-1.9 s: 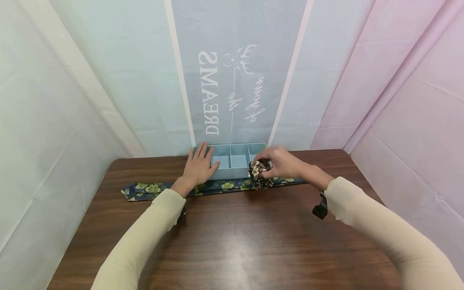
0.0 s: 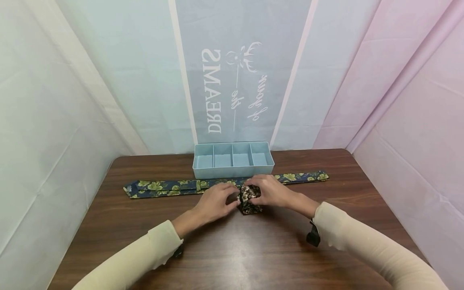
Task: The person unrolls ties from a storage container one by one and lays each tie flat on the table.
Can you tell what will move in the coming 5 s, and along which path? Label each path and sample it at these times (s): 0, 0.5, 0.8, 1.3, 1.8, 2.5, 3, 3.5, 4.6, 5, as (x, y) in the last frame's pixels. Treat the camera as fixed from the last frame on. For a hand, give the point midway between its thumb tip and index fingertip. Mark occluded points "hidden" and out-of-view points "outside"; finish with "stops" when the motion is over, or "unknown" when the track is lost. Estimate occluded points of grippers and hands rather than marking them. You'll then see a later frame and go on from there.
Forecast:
brown floral tie: (250, 199) (250, 199) (250, 200) (251, 201) (252, 201) (252, 201) (252, 200) (252, 200) (259, 203) (259, 203)
left hand: (243, 199) (244, 202) (244, 203) (244, 205) (244, 206) (244, 206) (240, 205) (246, 203) (255, 205) (252, 206)
right hand: (249, 194) (250, 194) (250, 195) (251, 196) (253, 196) (257, 196) (262, 195) (259, 193) (268, 199) (270, 201)

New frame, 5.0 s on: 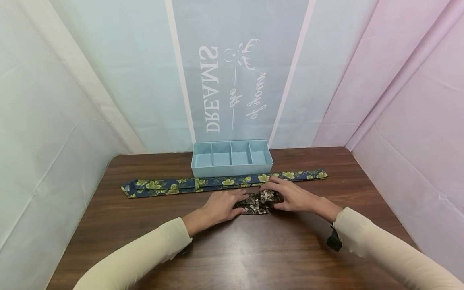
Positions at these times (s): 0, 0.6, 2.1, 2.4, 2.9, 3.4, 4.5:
left hand: (251, 205) (246, 205) (234, 206) (232, 205) (231, 205) (234, 205) (242, 206)
right hand: (269, 199) (265, 205) (273, 198) (278, 197) (281, 199) (282, 200) (273, 201)

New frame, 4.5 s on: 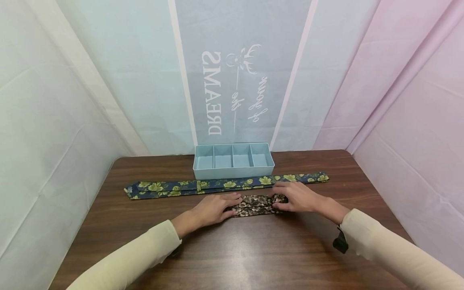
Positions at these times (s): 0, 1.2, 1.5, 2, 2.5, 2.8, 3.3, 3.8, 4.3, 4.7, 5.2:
brown floral tie: (252, 205) (247, 202) (247, 203) (246, 203) (248, 202) (247, 202) (248, 203) (247, 202) (244, 202) (240, 202) (239, 202)
left hand: (243, 208) (223, 207) (222, 206) (224, 207) (235, 206) (237, 207) (235, 207) (231, 208) (224, 207) (219, 207) (215, 207)
right hand: (274, 203) (279, 202) (283, 202) (280, 202) (277, 201) (276, 201) (278, 200) (284, 199) (285, 197) (284, 198) (288, 198)

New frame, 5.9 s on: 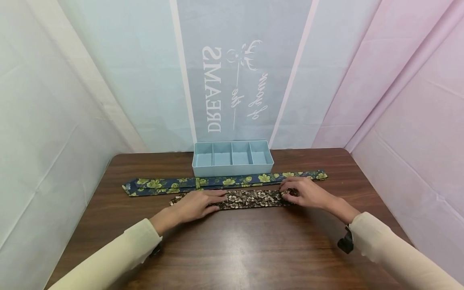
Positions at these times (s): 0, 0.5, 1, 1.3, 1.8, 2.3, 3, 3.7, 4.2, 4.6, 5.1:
brown floral tie: (239, 199) (244, 199) (243, 199) (241, 199) (236, 199) (234, 199) (237, 198) (254, 197) (253, 197) (250, 197) (246, 197)
left hand: (226, 204) (240, 204) (238, 205) (235, 205) (229, 205) (225, 205) (231, 201) (251, 203) (249, 203) (245, 204) (241, 204)
right hand: (285, 195) (283, 197) (287, 196) (289, 194) (290, 196) (299, 193) (300, 191) (296, 193) (304, 191) (308, 191) (312, 190)

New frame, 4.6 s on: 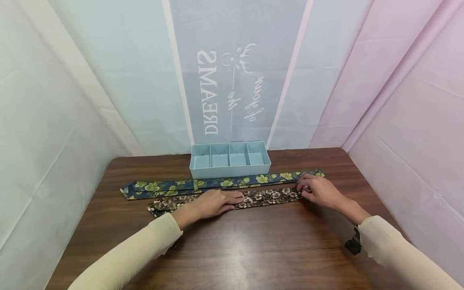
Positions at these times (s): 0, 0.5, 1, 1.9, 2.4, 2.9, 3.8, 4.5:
brown floral tie: (247, 199) (244, 198) (241, 198) (258, 196) (258, 197) (257, 196) (250, 197) (247, 198)
left hand: (243, 205) (239, 205) (236, 205) (253, 206) (252, 206) (251, 206) (243, 207) (240, 207)
right hand: (305, 192) (308, 191) (311, 188) (311, 190) (315, 189) (319, 190) (323, 187) (327, 187)

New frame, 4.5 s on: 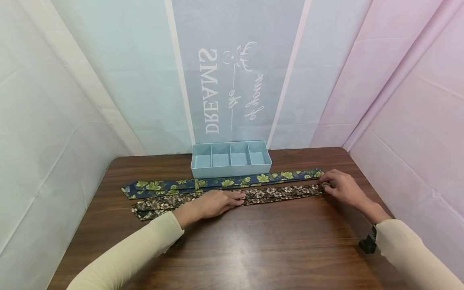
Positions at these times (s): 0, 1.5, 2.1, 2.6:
brown floral tie: (249, 196) (244, 195) (233, 197) (233, 197)
left hand: (242, 206) (237, 205) (213, 188) (186, 164)
right hand: (328, 185) (331, 183) (326, 164) (312, 151)

